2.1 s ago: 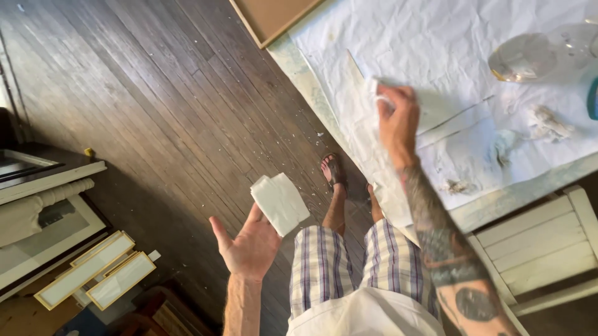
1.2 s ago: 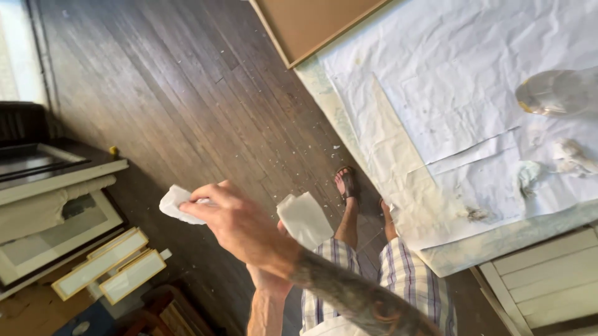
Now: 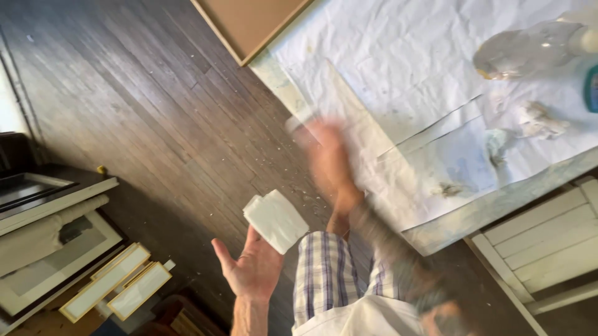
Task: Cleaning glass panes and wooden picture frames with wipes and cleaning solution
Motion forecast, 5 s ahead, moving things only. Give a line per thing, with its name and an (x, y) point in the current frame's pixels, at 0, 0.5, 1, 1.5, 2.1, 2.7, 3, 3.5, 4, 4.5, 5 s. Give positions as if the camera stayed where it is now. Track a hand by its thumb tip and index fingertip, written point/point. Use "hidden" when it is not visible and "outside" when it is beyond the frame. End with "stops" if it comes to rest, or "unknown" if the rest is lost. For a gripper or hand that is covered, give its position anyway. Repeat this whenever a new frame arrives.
clear glass pane: (304, 182) (307, 186) (311, 187) (306, 188) (313, 192) (324, 196) (327, 194) (386, 212) (383, 210) (350, 201) (339, 218)
folded white paper towel: (276, 220) (274, 225) (276, 225) (267, 224) (267, 228) (268, 236) (268, 237) (347, 203) (373, 202) (350, 188) (285, 235)
crumpled clean white wipe: (299, 125) (297, 183) (322, 202) outside (421, 261) (535, 284) (559, 262) (575, 258) (595, 192) outside hidden
clear spray bottle: (531, 50) (531, 50) (531, 50) (531, 50) (531, 50) (531, 50) (531, 50) (531, 50) (531, 50) (531, 50) (529, 35)
left hand: (212, 239)/(263, 206) (209, 243)/(264, 210) (206, 250)/(262, 212) (193, 251)/(248, 209) (252, 239)/(249, 216) (259, 241)/(256, 227) (264, 234)/(257, 229) (308, 222)/(322, 209) (352, 219)/(370, 221) (334, 208)/(349, 205) (305, 265)/(252, 228)
right hand: (306, 139)/(313, 126) (316, 193)/(310, 188) (342, 210)/(321, 204) outside (436, 248)/(426, 253) (578, 247)/(525, 274) (556, 239)/(569, 241) (562, 239)/(557, 254) (546, 186)/(577, 149) (552, 81)/outside (539, 42)/(548, 4)

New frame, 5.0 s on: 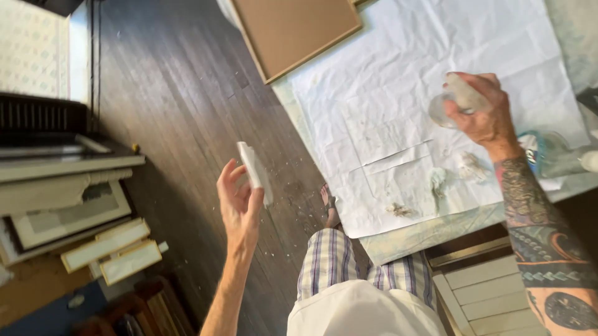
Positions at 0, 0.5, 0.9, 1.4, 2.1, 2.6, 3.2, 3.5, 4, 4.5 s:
clear glass pane: (290, 173) (297, 182) (297, 191) (292, 190) (292, 191) (296, 189) (298, 181) (293, 179) (290, 180) (279, 175)
folded white paper towel: (255, 173) (252, 189) (255, 198) (251, 199) (251, 200) (254, 200) (256, 195) (253, 196) (250, 194) (247, 191)
crumpled stained wipe: (471, 166) (471, 166) (471, 166) (471, 166) (471, 166) (471, 166) (471, 166) (471, 165) (352, 117) (321, 112)
clear spray bottle: (455, 103) (454, 103) (389, 169) (403, 219) (487, 206) (479, 236) (466, 104) (469, 109) stops
left hand: (260, 189)/(238, 167) (234, 196)/(246, 189) (225, 201)/(253, 192) (199, 201)/(246, 185) (201, 197)/(247, 186) (204, 197)/(249, 187) (207, 187)/(252, 183) (206, 186)/(250, 185) (209, 189)/(247, 184) (208, 189)/(247, 181)
right hand: (443, 103)/(450, 83) (434, 97)/(439, 89) (364, 180)/(360, 166) (378, 237)/(378, 226) (455, 212)/(455, 199) (448, 240)/(438, 219) (452, 106)/(476, 86) (464, 163)/(472, 158) (348, 119)/(351, 115) (309, 114)/(309, 112)

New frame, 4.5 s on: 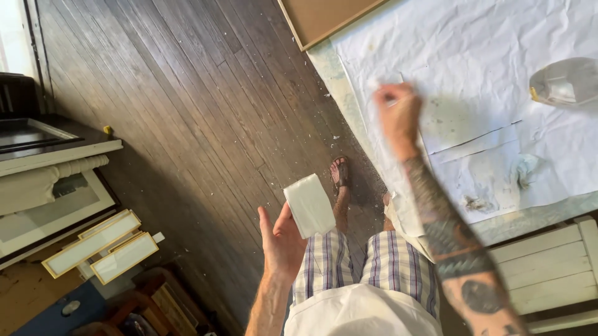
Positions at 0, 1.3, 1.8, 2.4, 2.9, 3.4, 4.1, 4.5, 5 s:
crumpled stained wipe: (383, 91) (384, 112) (407, 118) (310, 175) (261, 229) (384, 172) (314, 248) (439, 188) (432, 182)
left hand: (259, 209)/(303, 190) (256, 209)/(305, 192) (251, 211)/(299, 189) (247, 215)/(295, 194) (250, 211)/(300, 196) (251, 214)/(295, 190) (250, 216)/(302, 190) stops
right hand: (373, 94)/(374, 92) (378, 110)/(379, 104) (393, 118)/(394, 113) (331, 187)/(330, 183) (282, 227)/(279, 215) (379, 180)/(377, 183) (364, 242)/(333, 242) (418, 191)/(419, 186) (423, 187)/(422, 185)

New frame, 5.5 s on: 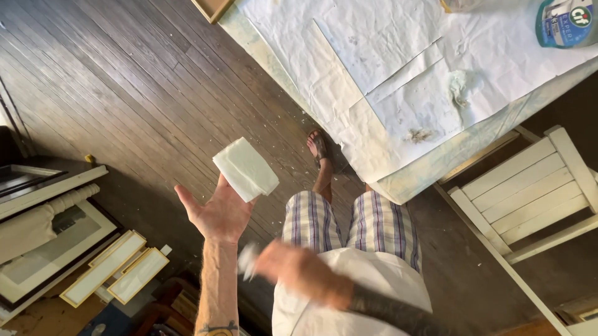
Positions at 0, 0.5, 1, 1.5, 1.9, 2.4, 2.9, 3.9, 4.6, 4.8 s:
clear glass pane: (288, 140) (285, 142) (284, 143) (280, 142) (278, 139) (274, 136) (282, 138) (273, 148) (289, 138) (286, 136)
folded white paper towel: (246, 169) (243, 169) (244, 171) (242, 171) (241, 169) (235, 168) (233, 176) (234, 170) (242, 166) (240, 166)
crumpled clean white wipe: hidden hidden hidden hidden hidden hidden hidden (429, 147) (415, 141) (382, 120)
crumpled stained wipe: (249, 260) (291, 166) (299, 131) (327, 91) (310, 84) (252, 98) (160, 133) (495, 74) stops
left hand: (177, 190)/(234, 154) (173, 193)/(231, 157) (171, 191)/(230, 156) (169, 189)/(232, 155) (166, 188)/(232, 155) (167, 188)/(226, 154) (180, 187)/(233, 156) (171, 188)/(219, 165) (176, 188)/(225, 154) (172, 190)/(221, 156)
right hand: (270, 256)/(258, 252) (309, 177)/(306, 171) (310, 138)/(307, 133) (314, 96)/(312, 94) (296, 97)/(297, 94) (267, 102)/(263, 109) (192, 137)/(186, 133) (430, 124)/(428, 115) (416, 154)/(421, 123) (379, 133)/(384, 106)

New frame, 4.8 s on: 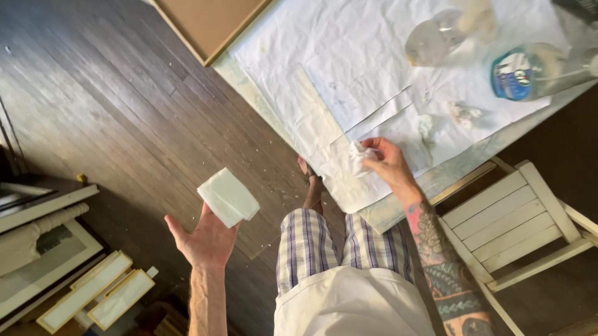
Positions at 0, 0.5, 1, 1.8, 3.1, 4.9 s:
clear glass pane: (273, 170) (273, 170) (277, 174) (272, 179) (267, 168) (256, 163)
crumpled clean white wipe: (362, 156) (350, 151) (216, 288) (350, 155) (278, 132) (121, 196)
left hand: (163, 219)/(211, 186) (164, 218)/(216, 184) (159, 210)/(223, 187) (154, 212)/(219, 186) (158, 205)/(221, 186) (176, 207)/(199, 189)
right hand: (359, 167)/(364, 143) (352, 159)/(349, 150) (238, 286)/(225, 277) (347, 167)/(342, 162) (287, 142)/(285, 137) (151, 197)/(133, 183)

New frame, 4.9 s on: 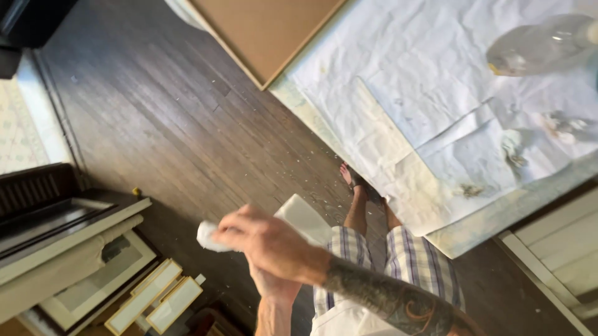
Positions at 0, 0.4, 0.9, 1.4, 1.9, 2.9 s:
clear glass pane: (332, 191) (333, 194) (339, 195) (340, 199) (345, 205) (342, 201)
folded white paper towel: (305, 218) (302, 225) (306, 226) stops
crumpled clean white wipe: (212, 236) (369, 82) (349, 132) (294, 259) (339, 325) (373, 102)
left hand: (255, 240)/(275, 220) (246, 238)/(292, 212) (249, 239)/(298, 212) (243, 248)/(294, 217) (237, 255)/(289, 218) (243, 245)/(291, 215)
right hand: (238, 235)/(223, 222) (351, 98)/(346, 92) (355, 148)/(343, 137) (322, 249)/(313, 238) (368, 312)/(352, 308) (381, 111)/(372, 107)

